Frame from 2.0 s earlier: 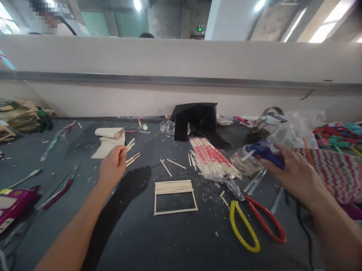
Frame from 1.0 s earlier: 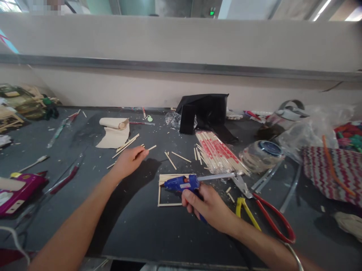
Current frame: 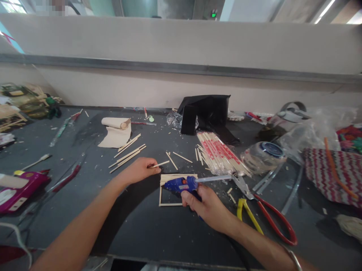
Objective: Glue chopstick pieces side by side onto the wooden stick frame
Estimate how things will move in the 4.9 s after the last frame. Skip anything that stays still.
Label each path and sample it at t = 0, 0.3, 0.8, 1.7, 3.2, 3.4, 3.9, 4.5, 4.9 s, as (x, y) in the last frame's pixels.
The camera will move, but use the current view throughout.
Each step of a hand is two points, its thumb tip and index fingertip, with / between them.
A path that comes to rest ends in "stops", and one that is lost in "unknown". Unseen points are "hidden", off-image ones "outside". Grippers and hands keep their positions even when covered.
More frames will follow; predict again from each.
blue hot glue gun: (183, 184) (183, 185) (183, 184) (183, 185) (227, 191) (228, 191) (228, 192) (285, 150) (277, 144)
wooden chopstick piece: (158, 165) (158, 165) (159, 165) (161, 168) (160, 167) (160, 166) (160, 166) (161, 155) (164, 155)
left hand: (161, 170)/(154, 174) (161, 170)/(154, 174) (161, 170)/(155, 174) (165, 174)/(163, 176) (165, 174)/(162, 175) (164, 174)/(162, 175) (165, 174)/(162, 174) (161, 160)/(164, 160) (159, 159)/(164, 154)
right hand: (184, 191)/(186, 204) (183, 192)/(186, 204) (183, 192)/(186, 204) (183, 192)/(184, 200) (228, 198)/(230, 216) (227, 198)/(232, 216) (228, 198)/(233, 216) (276, 156)/(287, 140) (264, 148)/(279, 133)

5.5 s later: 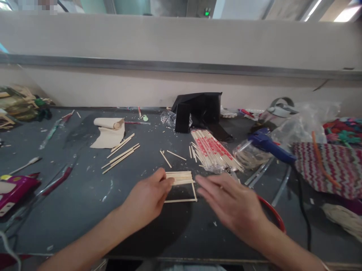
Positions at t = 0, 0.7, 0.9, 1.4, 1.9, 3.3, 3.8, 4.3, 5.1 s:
wooden chopstick piece: (179, 183) (171, 185) (171, 184) (170, 184) (171, 184) stops
left hand: (168, 188)/(173, 189) (157, 174)/(157, 174) (156, 175)/(157, 174) (159, 185)/(162, 173) (159, 186)/(163, 174) (159, 186)/(162, 174) (160, 185)/(163, 174) (152, 175)/(150, 175) (156, 183)/(151, 184)
right hand: (204, 190)/(197, 179) (185, 186)/(187, 189) (185, 186)/(187, 189) (183, 185)/(185, 186) (182, 184)/(185, 186) (191, 184)/(187, 172) (190, 183)/(188, 176) (193, 178)/(192, 175) (195, 180)/(197, 183)

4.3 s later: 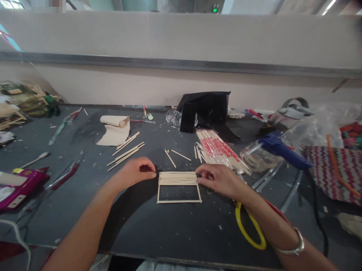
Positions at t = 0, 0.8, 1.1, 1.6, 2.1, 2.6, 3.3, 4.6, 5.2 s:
wooden chopstick piece: (123, 160) (123, 160) (123, 160) (123, 160) (123, 160) (123, 160) (132, 159) (148, 152) hidden
wooden chopstick piece: hidden hidden hidden hidden hidden hidden hidden (151, 164) (152, 174)
left hand: (157, 174)/(155, 174) (161, 182)/(155, 183) (161, 183)/(155, 183) (161, 182)/(155, 183) (162, 181)/(155, 182) (157, 170)/(155, 172) (129, 159)/(130, 161) (147, 154)/(144, 155) (170, 179)/(177, 173)
right hand: (198, 179)/(197, 176) (200, 181)/(202, 184) (200, 181)/(202, 184) (199, 183)/(200, 184) (199, 182)/(200, 185) (203, 175)/(203, 180) (200, 168)/(200, 172) (200, 165)/(196, 165) (194, 176)/(188, 167)

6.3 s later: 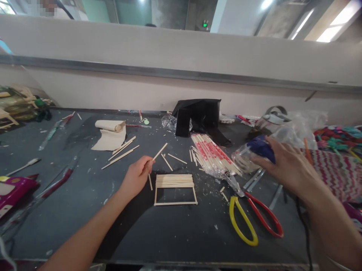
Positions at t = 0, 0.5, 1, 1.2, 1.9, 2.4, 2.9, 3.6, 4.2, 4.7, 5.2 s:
blue hot glue gun: (262, 148) (265, 149) (196, 179) (183, 182) (179, 185) (178, 185) stops
right hand: (253, 154)/(266, 136) (263, 152)/(270, 138) (196, 184)/(194, 190) (183, 186)/(184, 197) (178, 190)/(180, 201) (177, 191)/(181, 204) (177, 191)/(181, 204) (177, 192)/(180, 203) (177, 193)/(181, 205) (177, 193)/(182, 205) (176, 193)/(179, 202)

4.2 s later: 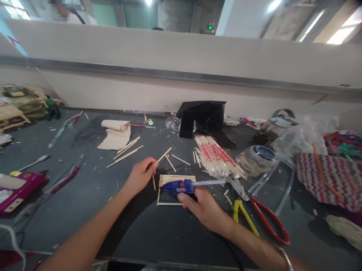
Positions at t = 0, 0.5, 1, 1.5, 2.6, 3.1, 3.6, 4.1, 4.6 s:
blue hot glue gun: (180, 187) (180, 188) (181, 188) (197, 183) (223, 195) (225, 195) (224, 195) (224, 195) (259, 185)
right hand: (180, 193)/(184, 206) (180, 193)/(185, 206) (180, 194)/(182, 203) (199, 189)/(195, 199) (225, 199)/(222, 208) (225, 199)/(223, 210) (227, 199)/(225, 210) (225, 199)/(225, 211) (257, 192)/(251, 179)

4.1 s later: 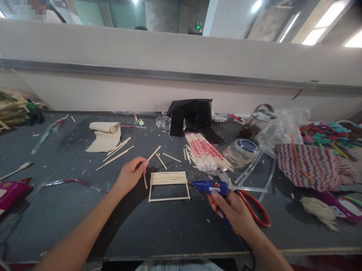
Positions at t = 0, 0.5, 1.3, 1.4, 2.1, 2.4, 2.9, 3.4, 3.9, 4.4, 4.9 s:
blue hot glue gun: (212, 187) (242, 175) (249, 143) (251, 146) stops
wooden chopstick piece: (150, 157) (152, 157) (173, 182) (175, 185) (166, 188) (166, 187) (166, 187) (167, 185) (167, 184) (168, 184) (169, 186)
left hand: (147, 163)/(147, 168) (147, 162)/(148, 164) (164, 181)/(168, 183) (165, 184)/(170, 186) (146, 183)/(150, 173) (146, 185)/(153, 174) (144, 188)/(154, 174) (148, 187)/(156, 172) (150, 184)/(156, 173) (141, 176)/(145, 167) (158, 188)/(161, 169)
right hand: (211, 191)/(212, 203) (238, 181)/(234, 171) (243, 147)/(252, 129) (249, 146)/(256, 129) (180, 187)/(181, 193) (180, 187)/(180, 192) (179, 186)/(180, 191) (179, 185)/(179, 189) (178, 185)/(179, 188) (194, 177)/(193, 178) (190, 185)/(186, 175)

